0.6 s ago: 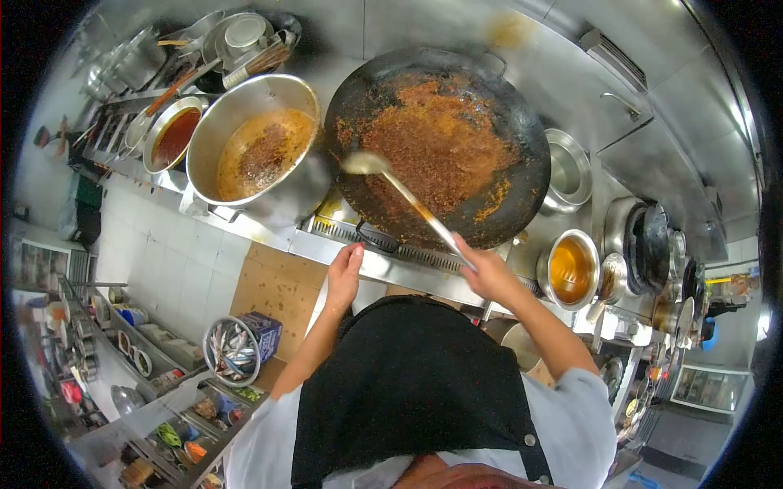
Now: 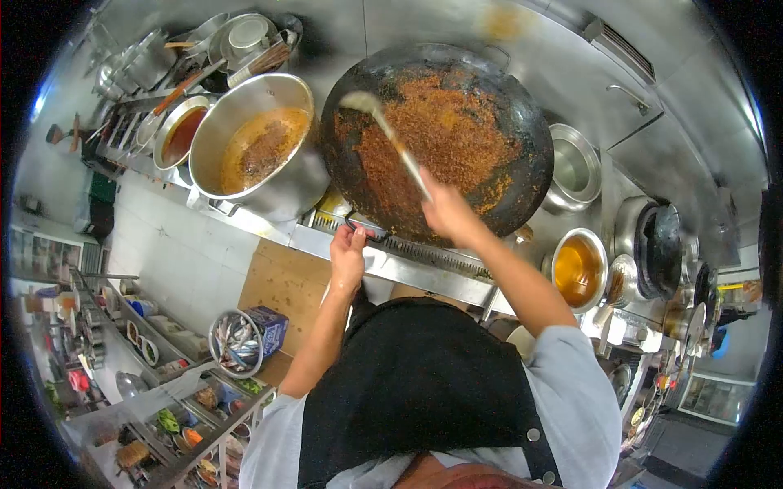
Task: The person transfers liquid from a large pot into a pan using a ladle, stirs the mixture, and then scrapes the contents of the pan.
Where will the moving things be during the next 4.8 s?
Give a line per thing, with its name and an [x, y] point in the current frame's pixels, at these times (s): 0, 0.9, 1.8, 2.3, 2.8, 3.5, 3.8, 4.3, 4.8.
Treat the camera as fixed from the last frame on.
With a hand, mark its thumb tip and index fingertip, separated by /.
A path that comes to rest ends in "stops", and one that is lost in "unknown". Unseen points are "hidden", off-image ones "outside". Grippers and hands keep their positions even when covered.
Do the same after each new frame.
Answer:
long-handled metal ladle: [394, 142] [440, 209] [420, 166] [407, 187] [396, 220] [401, 172] [404, 186] [407, 201] [408, 208]
left hand: [361, 227]/[364, 227] [355, 224]/[357, 226] [362, 231]/[360, 225] [369, 242]/[358, 237] [365, 241]/[357, 236] stops
right hand: [429, 206]/[425, 170] [489, 276]/[481, 239] [450, 220]/[451, 191] [434, 251]/[436, 216] [411, 302]/[419, 263] [419, 234]/[424, 199] [420, 254]/[423, 217] [425, 270]/[426, 230] [430, 274]/[425, 228]

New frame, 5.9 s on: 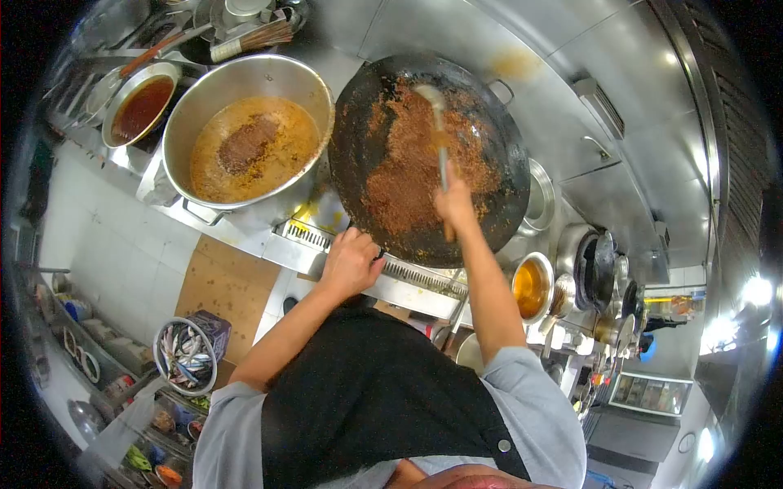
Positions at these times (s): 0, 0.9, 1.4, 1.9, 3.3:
long-handled metal ladle: [442, 147] [449, 221] [462, 229] [439, 219] [273, 149]
left hand: [382, 261]/[372, 259] [320, 283]/[314, 266] [249, 346]/[242, 340] [241, 349]/[239, 348] [233, 355]/[234, 358]
right hand: [440, 189]/[451, 160] [447, 277]/[459, 255] [466, 280]/[478, 257] [423, 250]/[426, 247] [315, 209]/[312, 164]

